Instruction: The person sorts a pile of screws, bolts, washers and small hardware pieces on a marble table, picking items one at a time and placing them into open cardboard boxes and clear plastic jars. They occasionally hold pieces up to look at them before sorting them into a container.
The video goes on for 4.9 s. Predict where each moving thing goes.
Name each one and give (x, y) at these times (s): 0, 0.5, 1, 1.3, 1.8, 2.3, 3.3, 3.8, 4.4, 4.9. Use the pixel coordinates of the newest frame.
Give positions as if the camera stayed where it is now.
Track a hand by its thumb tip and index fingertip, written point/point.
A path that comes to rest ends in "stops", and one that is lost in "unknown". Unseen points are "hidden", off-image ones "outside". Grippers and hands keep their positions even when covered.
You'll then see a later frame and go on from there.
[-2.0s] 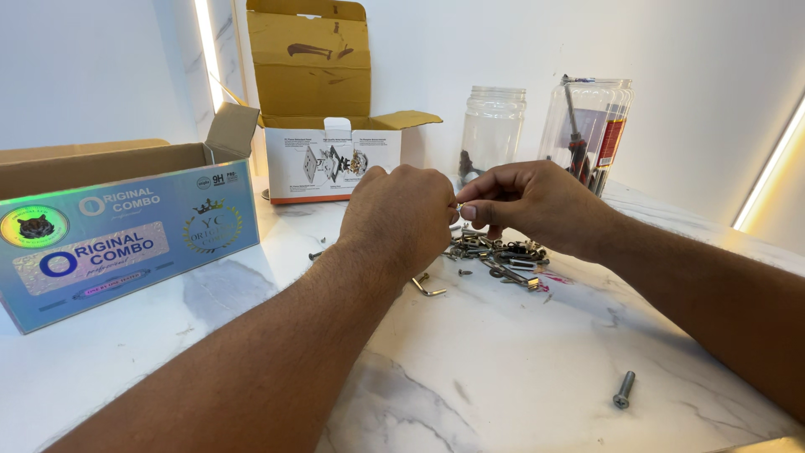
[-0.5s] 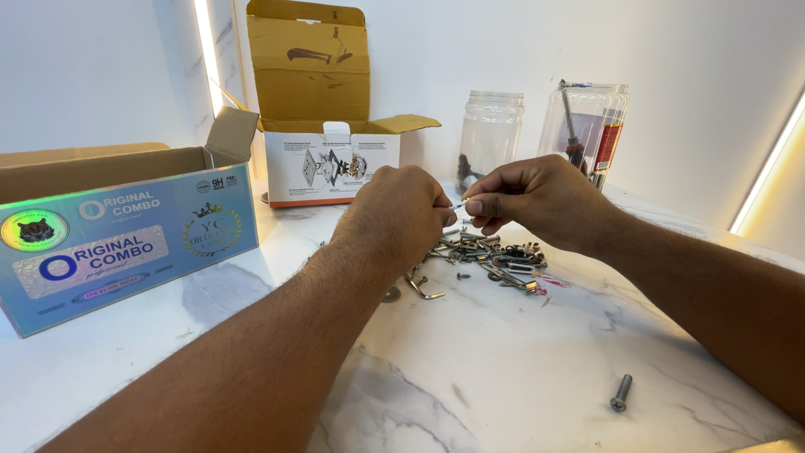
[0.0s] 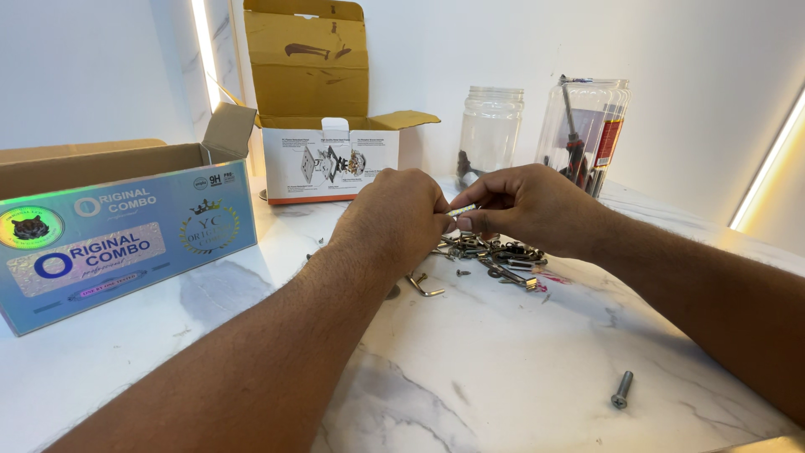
long thin silver bolt: (460, 210) (454, 217) (454, 214) (458, 215) (450, 218) (449, 220) (452, 225) (451, 213) (448, 218) (452, 212)
left hand: (453, 221)/(434, 235) (441, 230)/(429, 238) (438, 227)/(431, 233) (439, 227)/(430, 236) (441, 230)/(426, 235) (445, 232)/(430, 232) (436, 237)/(420, 242) (434, 231)/(416, 236) (448, 232)/(423, 236) (447, 228)/(423, 238)

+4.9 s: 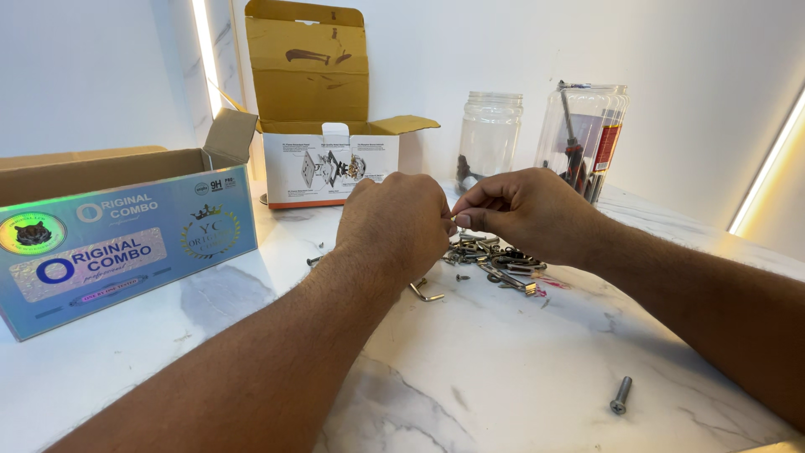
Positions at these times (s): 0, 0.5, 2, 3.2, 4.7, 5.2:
long thin silver bolt: (453, 218) (454, 201) (620, 56) hidden hidden hidden
left hand: (448, 233)/(424, 244) (453, 185)/(440, 184) (460, 266)/(445, 257) (443, 254)/(434, 257) (316, 148)/(289, 139) (243, 158)/(183, 115)
right hand: (466, 222)/(461, 221) (461, 219)/(451, 221) (639, 51)/(643, 52) (464, 249)/(450, 241) (465, 230)/(470, 230) (466, 235)/(465, 235)

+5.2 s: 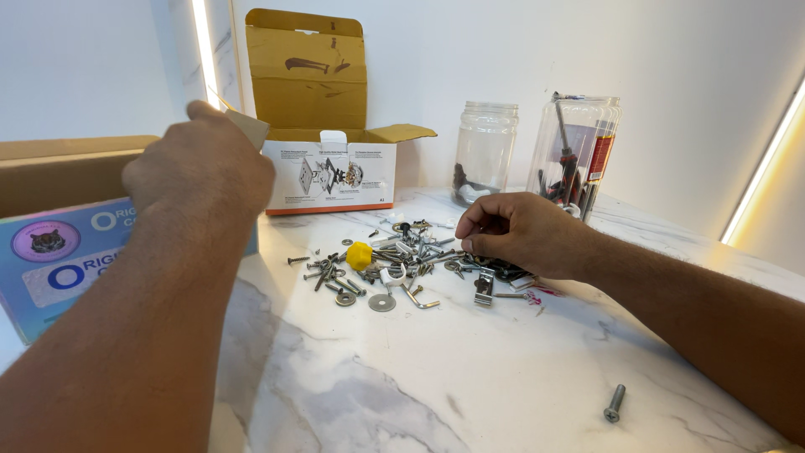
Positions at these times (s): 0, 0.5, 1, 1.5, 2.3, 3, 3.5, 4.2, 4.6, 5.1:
short threaded metal fastener: hidden hidden hidden (457, 234) (455, 214) (333, 119) hidden hidden hidden hidden
left hand: (247, 169)/(189, 127) (241, 175)/(210, 169) (397, 167)/(398, 156) (464, 250)/(444, 234) (441, 211)/(424, 229) (331, 127)/(317, 123) (263, 181)/(230, 180) (440, 271)/(433, 261) (433, 268)/(434, 269) (425, 268)/(430, 271)
right hand: (466, 245)/(466, 245) (459, 260)/(451, 248) (460, 264)/(470, 261) (472, 232)/(470, 222) (468, 228)/(459, 223) (463, 251)/(457, 244) (451, 273)/(448, 256) (457, 268)/(460, 259) (467, 275)/(465, 257) (475, 266)/(482, 267)

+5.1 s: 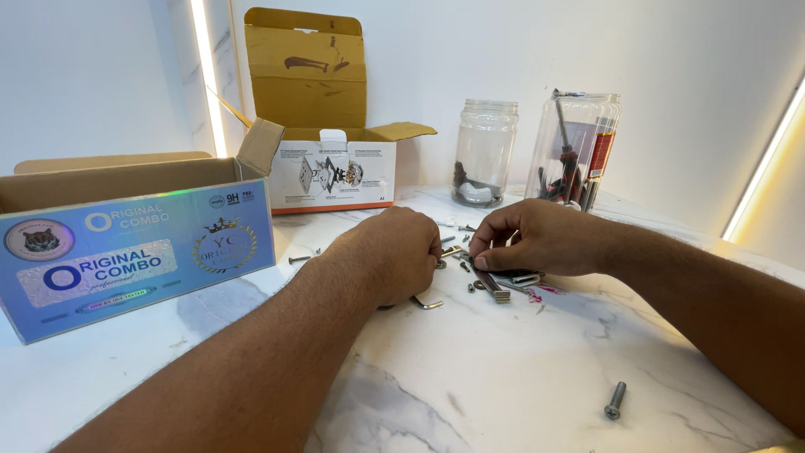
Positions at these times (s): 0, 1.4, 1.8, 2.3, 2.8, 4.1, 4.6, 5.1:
thin dark screw: hidden (536, 144) (606, 18) (499, 140) (428, 222) (441, 57) hidden hidden
left hand: (423, 266)/(427, 269) (439, 256)/(452, 259) (447, 249)/(458, 251) (440, 254)/(454, 255) (427, 231)/(426, 216) (441, 265)/(426, 246) (422, 261)/(416, 250) (410, 252)/(416, 248)
right hand: (472, 264)/(479, 265) (544, 148)/(544, 140) (609, 41)/(620, 31) (496, 56)/(480, 39) (444, 218)/(435, 225) (475, 87)/(487, 43) (434, 261)/(431, 249) (425, 256)/(427, 255)

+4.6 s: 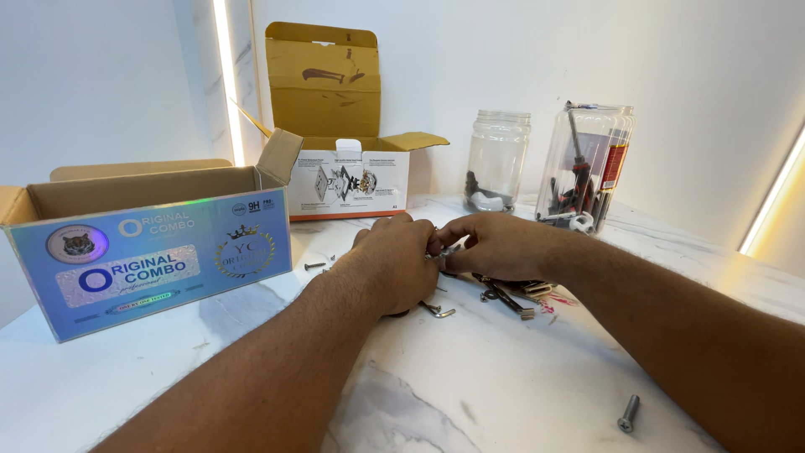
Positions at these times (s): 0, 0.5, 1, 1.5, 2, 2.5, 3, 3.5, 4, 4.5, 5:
small flat silver metal piece: hidden hidden hidden hidden hidden hidden hidden (438, 238) (439, 220) (442, 221) (625, 60)
left hand: (431, 267)/(424, 256) (419, 258)/(425, 254) (418, 260)/(423, 246) (425, 259)/(423, 238) (433, 264)/(426, 251) (431, 265)/(424, 258) (424, 255)/(424, 254) (436, 246)/(423, 255) (428, 223)/(420, 226) (436, 255)/(427, 261) (432, 261)/(429, 265)
right hand: (442, 267)/(440, 255) (433, 262)/(436, 261) (433, 260)/(430, 258) (447, 219)/(448, 222) outside/(500, 3) (457, 223)/(451, 223) (439, 250)/(438, 252) (442, 236)/(438, 237) (438, 233)/(436, 230) (444, 229)/(445, 244) (605, 70)/(604, 81)

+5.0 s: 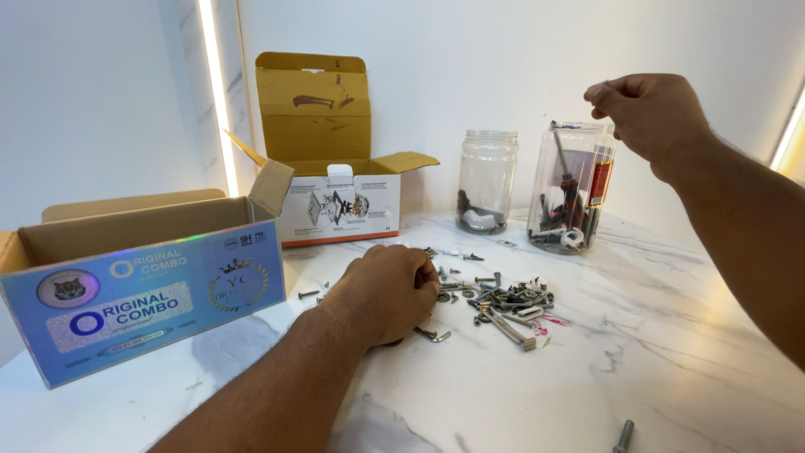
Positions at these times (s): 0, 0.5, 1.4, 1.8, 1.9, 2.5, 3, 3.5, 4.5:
flat metal bracket with curled end: (509, 330) (509, 330) (509, 330) (482, 310) (472, 282) (488, 177) (490, 114) hidden hidden
left hand: (428, 290)/(425, 293) (444, 300)/(426, 290) (433, 297)/(428, 298) (427, 278)/(425, 272) (428, 274)/(425, 267) (426, 286)/(432, 282) (426, 289)/(431, 284) (426, 292)/(430, 283) (430, 279)/(414, 248)
right hand: (588, 96)/(588, 105) (498, 226)/(493, 218) (460, 282)/(459, 284) (475, 279)/(476, 282) (476, 263)/(476, 270) (516, 168)/(515, 168) (515, 116)/(508, 124) (491, 192)/(484, 194) (459, 236)/(459, 244)

